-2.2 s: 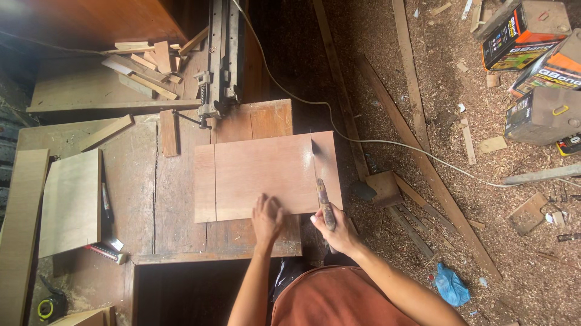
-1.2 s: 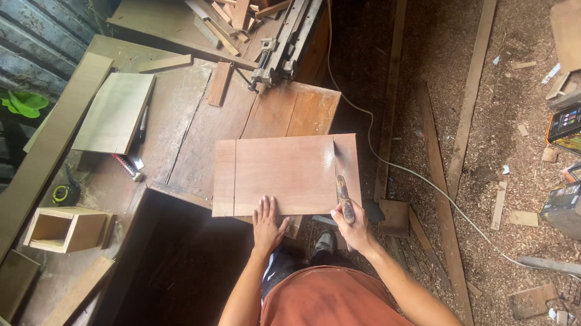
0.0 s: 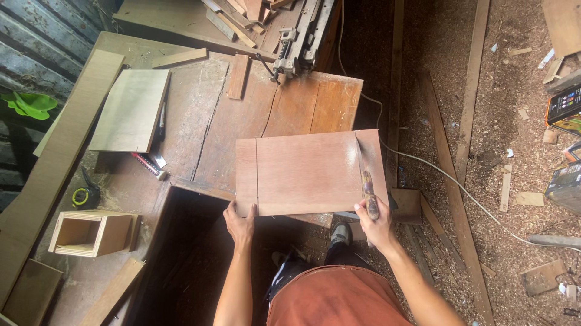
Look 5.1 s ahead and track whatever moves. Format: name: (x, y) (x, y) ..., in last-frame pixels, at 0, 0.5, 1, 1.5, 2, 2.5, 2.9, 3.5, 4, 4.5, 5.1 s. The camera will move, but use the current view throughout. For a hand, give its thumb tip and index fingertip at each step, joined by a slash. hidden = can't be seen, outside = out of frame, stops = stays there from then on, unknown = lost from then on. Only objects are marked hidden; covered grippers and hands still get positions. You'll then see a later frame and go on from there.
pinkish plywood board with cut lines: (310, 174) (331, 184) (322, 203) (315, 195) (310, 191) (313, 192) (311, 191) (311, 189) (314, 189) (302, 198) (308, 197)
hand saw with worn wooden handle: (367, 183) (395, 216) (371, 276) (338, 275) (319, 275) (323, 265) (327, 259) (333, 252) (348, 246) (360, 242) (364, 237)
left hand: (254, 205)/(232, 200) (303, 210)/(293, 186) (323, 211)/(328, 187) (315, 207)/(329, 184) (314, 202)/(333, 185) (314, 199)/(330, 184) (312, 198)/(328, 181) (313, 196)/(327, 177) (312, 197)/(323, 177) (301, 208)/(303, 185) (243, 191)/(225, 182)
right hand: (356, 207)/(360, 210) (380, 236)/(380, 238) (348, 296)/(345, 299) (309, 286)/(307, 288) (290, 279)/(290, 279) (294, 263)/(290, 267) (296, 258)/(295, 263) (303, 254)/(301, 259) (322, 254)/(319, 257) (342, 262)/(338, 264) (347, 260)/(344, 262)

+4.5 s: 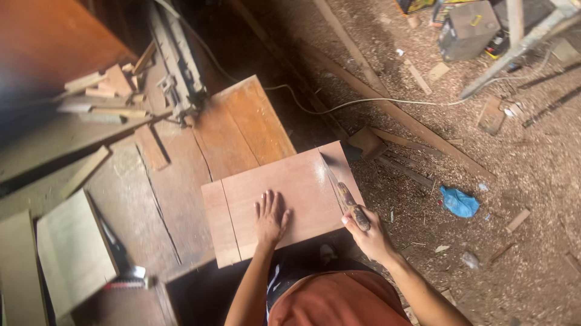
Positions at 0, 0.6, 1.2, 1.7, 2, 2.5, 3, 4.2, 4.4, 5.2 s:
pinkish plywood board with cut lines: (282, 203) (287, 197) (295, 208) (270, 233) (280, 267) (288, 287) (303, 297) (304, 294) (301, 291) (289, 305)
hand saw with worn wooden handle: (345, 193) (344, 187) (339, 190) (294, 214) (279, 239) (268, 258) (278, 256) (263, 268) (265, 265) (255, 282)
left hand: (289, 210)/(275, 193) (234, 240)/(214, 247) (247, 268)/(256, 266) (262, 318)/(273, 309) outside outside outside outside outside outside
right hand: (346, 219)/(345, 223) (348, 214)/(348, 218) (350, 219)/(351, 220) (325, 238)/(326, 236) (309, 249)/(310, 245) (298, 259)/(295, 256) (299, 255)/(301, 251) (283, 262)/(287, 258) (287, 261)/(291, 256) (276, 279)/(281, 273)

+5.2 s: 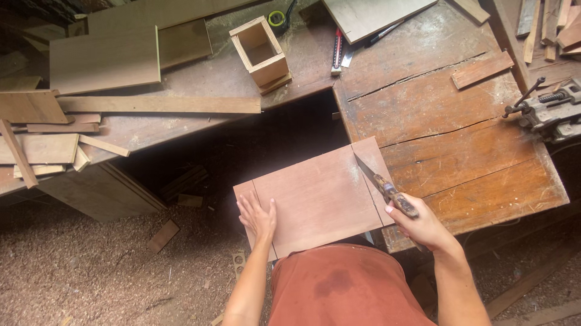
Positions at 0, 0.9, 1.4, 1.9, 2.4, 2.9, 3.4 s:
hand saw with worn wooden handle: (386, 187) (383, 180) (381, 181) (384, 182) (363, 170) (363, 169) (357, 159)
left hand: (274, 202)/(250, 192) (323, 162)/(305, 172) (323, 162)/(305, 173) (323, 164)/(303, 176) (320, 167)/(301, 178) (325, 167)/(303, 174) (321, 161)/(297, 170)
right hand: (388, 210)/(392, 215) (385, 203)/(389, 207) (380, 203)/(388, 209) (385, 202)/(392, 210) (353, 171)/(357, 176) (353, 174)/(359, 180) (349, 163)/(354, 170)

